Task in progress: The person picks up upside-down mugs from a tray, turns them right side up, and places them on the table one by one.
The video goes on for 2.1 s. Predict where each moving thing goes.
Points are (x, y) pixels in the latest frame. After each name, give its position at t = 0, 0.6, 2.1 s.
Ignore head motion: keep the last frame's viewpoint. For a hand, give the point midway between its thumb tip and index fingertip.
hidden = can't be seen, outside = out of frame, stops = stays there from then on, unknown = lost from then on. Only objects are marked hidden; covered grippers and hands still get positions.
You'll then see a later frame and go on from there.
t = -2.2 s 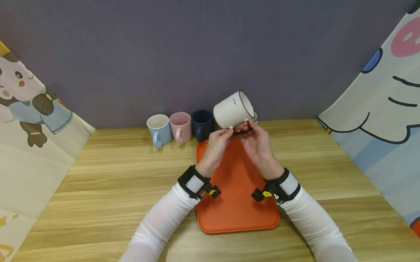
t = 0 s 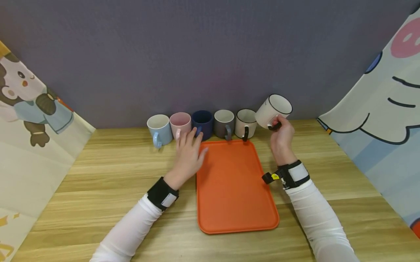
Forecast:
white ribbed mug with black rim and handle: (274, 112) (277, 116) (268, 123)
left hand: (206, 141) (189, 147) (162, 145)
right hand: (282, 116) (285, 118) (275, 124)

